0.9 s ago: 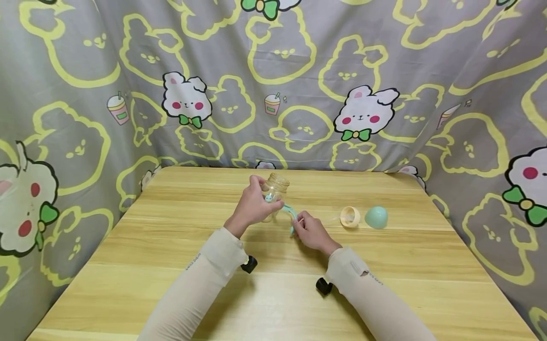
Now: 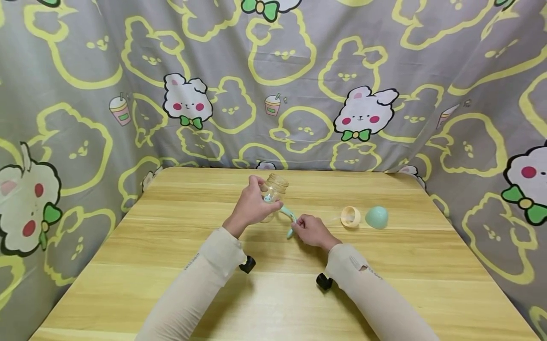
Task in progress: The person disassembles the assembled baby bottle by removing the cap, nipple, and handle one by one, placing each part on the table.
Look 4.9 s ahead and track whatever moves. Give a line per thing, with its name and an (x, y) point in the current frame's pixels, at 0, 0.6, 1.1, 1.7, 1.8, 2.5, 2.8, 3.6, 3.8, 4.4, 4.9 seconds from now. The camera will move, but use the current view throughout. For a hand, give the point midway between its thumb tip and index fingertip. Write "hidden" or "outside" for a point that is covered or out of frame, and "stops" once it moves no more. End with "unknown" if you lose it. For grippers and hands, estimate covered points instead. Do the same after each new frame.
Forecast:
clear baby bottle body: (273, 190) (273, 191) (271, 192) (265, 193) (264, 193) (255, 195) (252, 195) (241, 199) (239, 200) (237, 202) (236, 204)
left hand: (273, 193) (273, 194) (270, 194) (265, 195) (264, 195) (253, 197) (251, 198) (241, 199) (239, 200) (238, 202) (236, 205)
right hand: (294, 229) (294, 230) (296, 228) (307, 213) (309, 210) (350, 193) (362, 192) (386, 192) (390, 193) (399, 195) (404, 197)

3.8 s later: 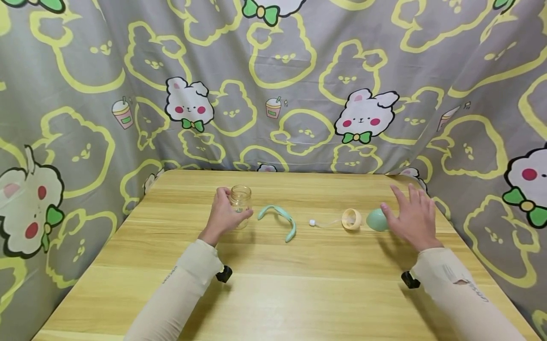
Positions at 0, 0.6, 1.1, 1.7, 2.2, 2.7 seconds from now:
right hand: (391, 195) (400, 197) (404, 199) stops

